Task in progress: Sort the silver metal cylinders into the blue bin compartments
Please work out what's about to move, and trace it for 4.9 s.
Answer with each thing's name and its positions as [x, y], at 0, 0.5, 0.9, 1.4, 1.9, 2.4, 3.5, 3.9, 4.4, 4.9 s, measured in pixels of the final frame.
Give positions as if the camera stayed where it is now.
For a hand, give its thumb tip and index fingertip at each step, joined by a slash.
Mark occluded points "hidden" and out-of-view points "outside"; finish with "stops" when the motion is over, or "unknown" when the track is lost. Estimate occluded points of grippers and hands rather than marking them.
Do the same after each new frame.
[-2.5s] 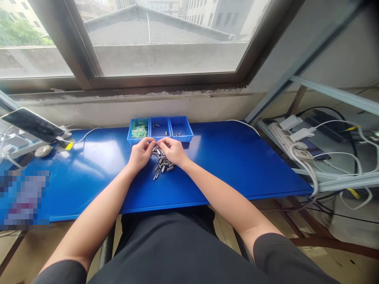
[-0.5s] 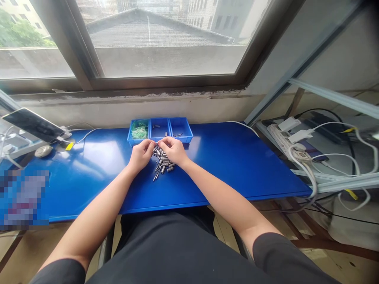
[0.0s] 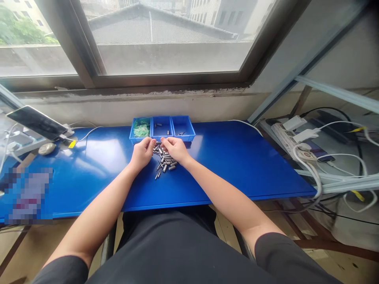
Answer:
small silver metal cylinder: [159, 141] [165, 136] [175, 132] hidden hidden hidden hidden hidden hidden hidden
small silver metal cylinder: hidden hidden hidden hidden hidden [167, 148] [163, 143] [162, 142] [158, 142] [157, 141]
left hand: [155, 141]/[154, 147] [155, 142]/[156, 141] [155, 142]/[157, 145] [155, 143]/[156, 144] [155, 144]/[157, 143] [156, 145]/[158, 144] [159, 148]/[160, 146] [159, 145]/[159, 147] [155, 142]/[155, 146] [154, 142]/[154, 146]
right hand: [159, 137]/[162, 148] [167, 130]/[168, 140] [176, 129]/[175, 135] [170, 135]/[170, 140] [171, 149]/[167, 148] [168, 149]/[165, 149] [165, 142]/[163, 142] [166, 140]/[166, 139] [161, 143]/[160, 141] [160, 141]/[160, 141]

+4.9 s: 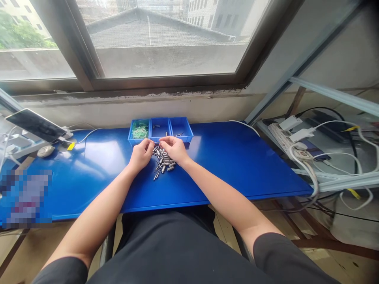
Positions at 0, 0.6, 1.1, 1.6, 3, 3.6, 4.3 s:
right hand: [160, 142]/[159, 142] [159, 142]/[159, 142] [159, 142]/[159, 142] [159, 142]/[159, 142] [158, 142]/[159, 142] [157, 143]/[159, 145] [166, 134]/[167, 145]

